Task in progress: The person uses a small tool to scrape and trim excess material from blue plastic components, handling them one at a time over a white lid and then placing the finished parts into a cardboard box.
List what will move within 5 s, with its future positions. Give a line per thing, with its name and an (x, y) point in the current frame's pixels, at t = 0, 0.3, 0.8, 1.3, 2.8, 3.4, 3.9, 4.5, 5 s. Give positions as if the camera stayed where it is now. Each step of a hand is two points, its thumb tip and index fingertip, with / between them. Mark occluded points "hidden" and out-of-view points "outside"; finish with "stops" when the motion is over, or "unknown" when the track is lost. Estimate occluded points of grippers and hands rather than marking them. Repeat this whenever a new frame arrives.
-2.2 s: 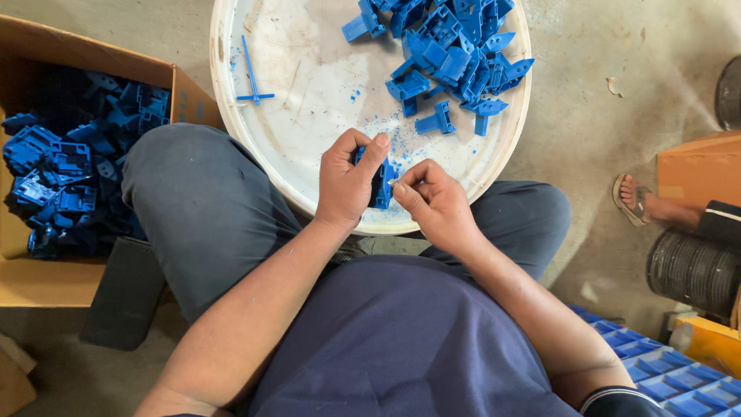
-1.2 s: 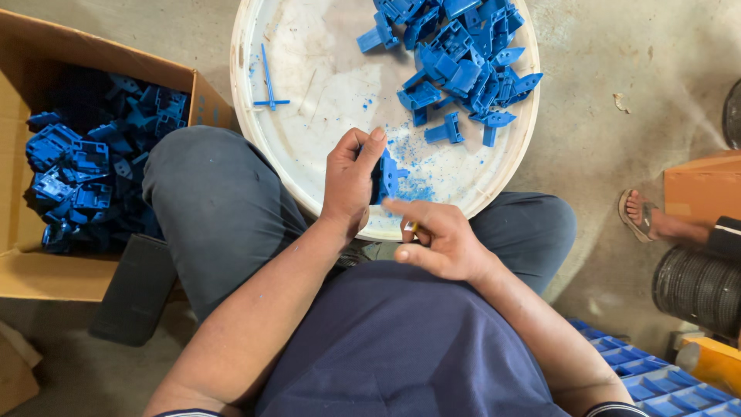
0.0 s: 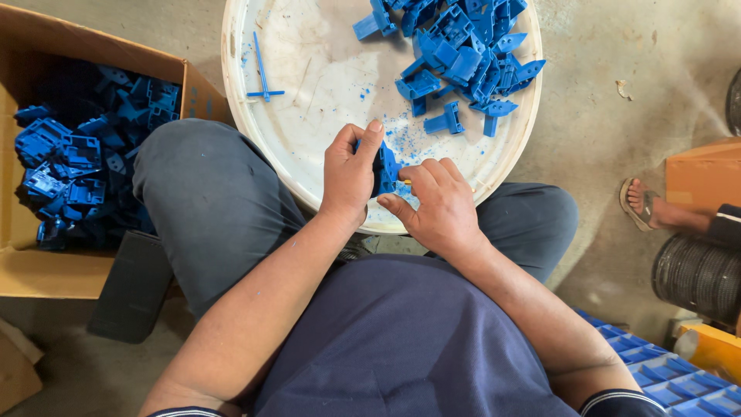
blue plastic component: (384, 169) (384, 170) (385, 171) (385, 175) (381, 153) (406, 143) stops
yellow-handled trimming knife: (406, 182) (406, 183) (403, 184) (402, 209) (410, 167) (441, 177) (430, 153) (429, 156) (426, 159)
left hand: (377, 124)/(372, 153) (376, 124)/(373, 153) (379, 124)/(372, 155) (382, 129)/(375, 157) (383, 112)/(377, 126) (393, 106)/(402, 113) (404, 84)/(399, 113) (402, 86)/(398, 115) (407, 87)/(392, 123)
right hand: (377, 201)/(401, 176) (379, 203)/(401, 178) (376, 205)/(401, 180) (374, 213)/(404, 216) (391, 158)/(389, 173) (416, 200)/(428, 173) (393, 170)/(427, 155) (397, 167)/(424, 156) (395, 167)/(422, 161)

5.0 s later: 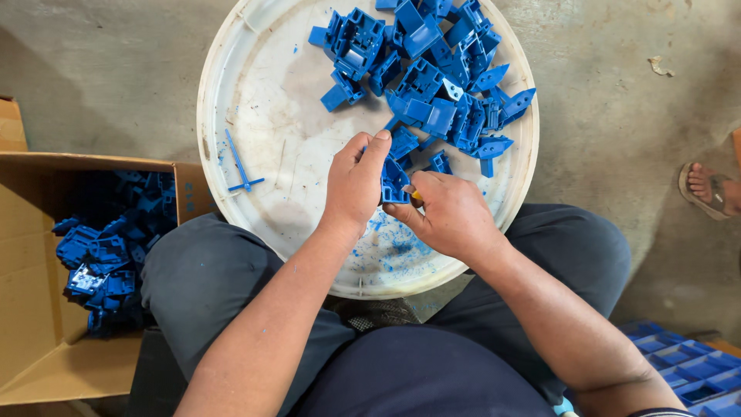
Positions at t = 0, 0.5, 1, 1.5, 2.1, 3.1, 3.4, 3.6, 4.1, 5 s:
blue plastic component: (393, 182) (389, 177) (385, 176) (389, 176) (405, 194) (392, 195) stops
yellow-handled trimming knife: (416, 196) (411, 210) (428, 195) (429, 195) (435, 197) (417, 185) (414, 195) (416, 188) (415, 197) (414, 203)
left hand: (383, 134)/(377, 168) (377, 133)/(381, 158) (369, 138)/(384, 140) (389, 154)/(378, 153) (396, 161)/(399, 164) (392, 150)/(388, 155) stops
right hand: (386, 211)/(414, 198) (384, 219)/(419, 221) (394, 219)/(415, 197) (409, 187)/(409, 195) (416, 181)/(413, 190) (382, 234)/(416, 189) (380, 229)/(415, 197) (380, 229)/(414, 190) (381, 231)/(420, 201) (380, 224)/(419, 209)

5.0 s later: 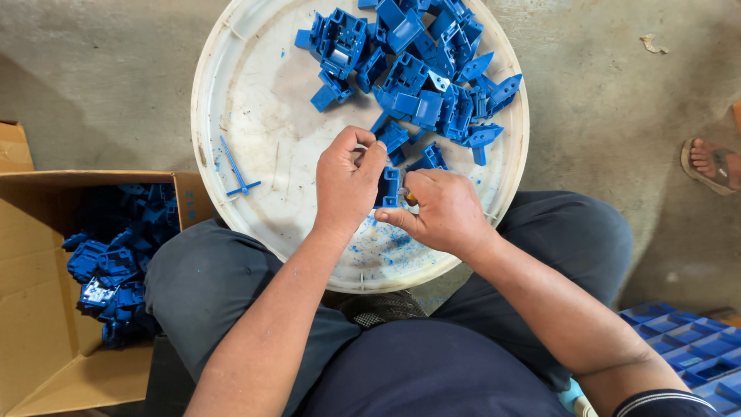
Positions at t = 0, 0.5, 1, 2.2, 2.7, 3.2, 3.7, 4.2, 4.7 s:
yellow-handled trimming knife: (410, 197) (411, 201) (418, 189) (434, 176) (420, 181) stops
left hand: (381, 146)/(378, 150) (383, 146)/(380, 152) (375, 136)/(374, 142) (383, 156)/(390, 173) (374, 152)/(386, 164) (374, 152)/(387, 163) (377, 151)/(387, 166) (378, 150)/(387, 168) (377, 152)/(383, 171)
right hand: (376, 219)/(415, 202) (377, 221)/(416, 207) (378, 206)/(400, 171) (416, 175)/(414, 177) (387, 213)/(416, 183) stops

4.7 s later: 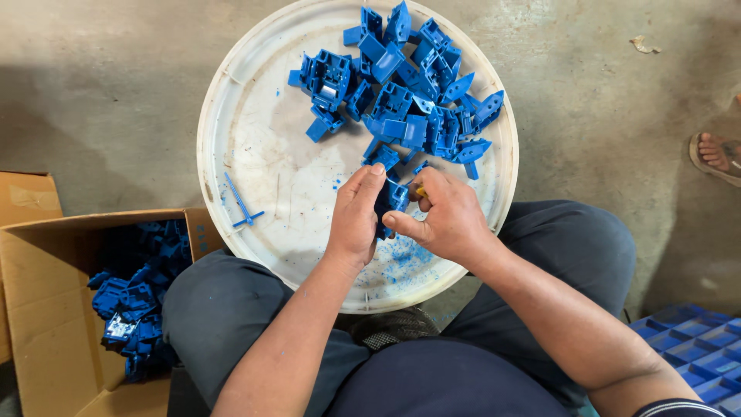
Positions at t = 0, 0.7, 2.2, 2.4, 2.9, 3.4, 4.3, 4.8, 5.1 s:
yellow-handled trimming knife: (420, 191) (415, 196) (417, 196) (418, 195) (418, 195) (418, 195) (410, 208) (422, 199) (411, 199)
left hand: (376, 167)/(383, 185) (378, 169)/(385, 192) (381, 169)/(383, 194) (381, 169)/(384, 196) (382, 170)/(383, 197) (382, 170)/(383, 197) (378, 172)/(375, 194) (359, 161)/(368, 191) (373, 166)/(373, 196)
right hand: (385, 221)/(417, 197) (384, 221)/(416, 202) (383, 224)/(417, 202) (381, 224)/(419, 202) (382, 223)/(419, 201) (381, 224)/(418, 201) (386, 216)/(412, 219) (398, 206)/(403, 191) (383, 229)/(409, 198)

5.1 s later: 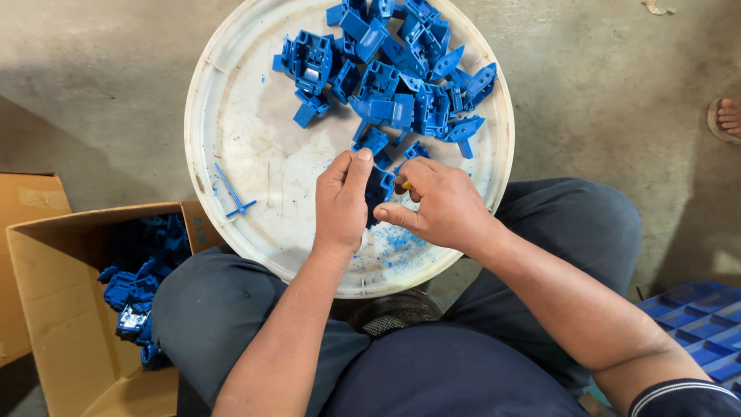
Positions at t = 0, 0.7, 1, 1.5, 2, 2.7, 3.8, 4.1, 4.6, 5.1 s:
blue plastic component: (377, 191) (380, 185) (383, 184) (386, 182) (371, 178) (371, 168) (376, 193) stops
left hand: (364, 154)/(366, 184) (357, 152)/(365, 180) (364, 154)/(368, 176) (370, 155)/(370, 178) (369, 155)/(364, 168) (367, 166)/(365, 167) (364, 154)/(367, 176) stops
right hand: (377, 218)/(403, 185) (379, 214)/(407, 182) (379, 209)/(403, 178) (376, 210)/(410, 198) (377, 202)/(403, 187) (370, 197)/(410, 200) (372, 239)/(398, 187) (370, 237)/(398, 182) (369, 237)/(401, 185) (367, 236)/(401, 188)

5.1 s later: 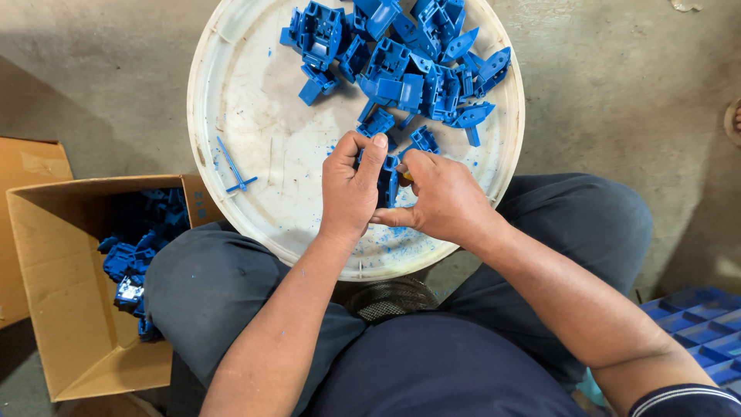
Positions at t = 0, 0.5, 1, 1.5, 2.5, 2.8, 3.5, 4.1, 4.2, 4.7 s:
blue plastic component: (387, 182) (387, 180) (384, 182) (386, 179) (386, 178) (386, 176) (386, 176) (384, 171) (382, 172) (373, 166)
yellow-handled trimming knife: (406, 175) (407, 176) (405, 178) (408, 175) (406, 183) (406, 182) (405, 187) (403, 193) (402, 195) (414, 178)
left hand: (381, 140)/(378, 164) (380, 141)/(377, 164) (381, 140)/(379, 163) (378, 139)/(375, 164) (380, 139)/(377, 163) (378, 137)/(374, 163) (377, 136)/(375, 161) (370, 131)/(371, 157) (368, 130)/(369, 157) (341, 137)/(347, 140)
right hand: (373, 224)/(411, 178) (370, 225)/(408, 176) (369, 222)/(413, 186) (371, 222)/(409, 179) (372, 218)/(414, 187) (371, 217)/(410, 186) (370, 212)/(412, 188) (372, 211)/(408, 194) (371, 210)/(407, 195) (375, 195)/(411, 188)

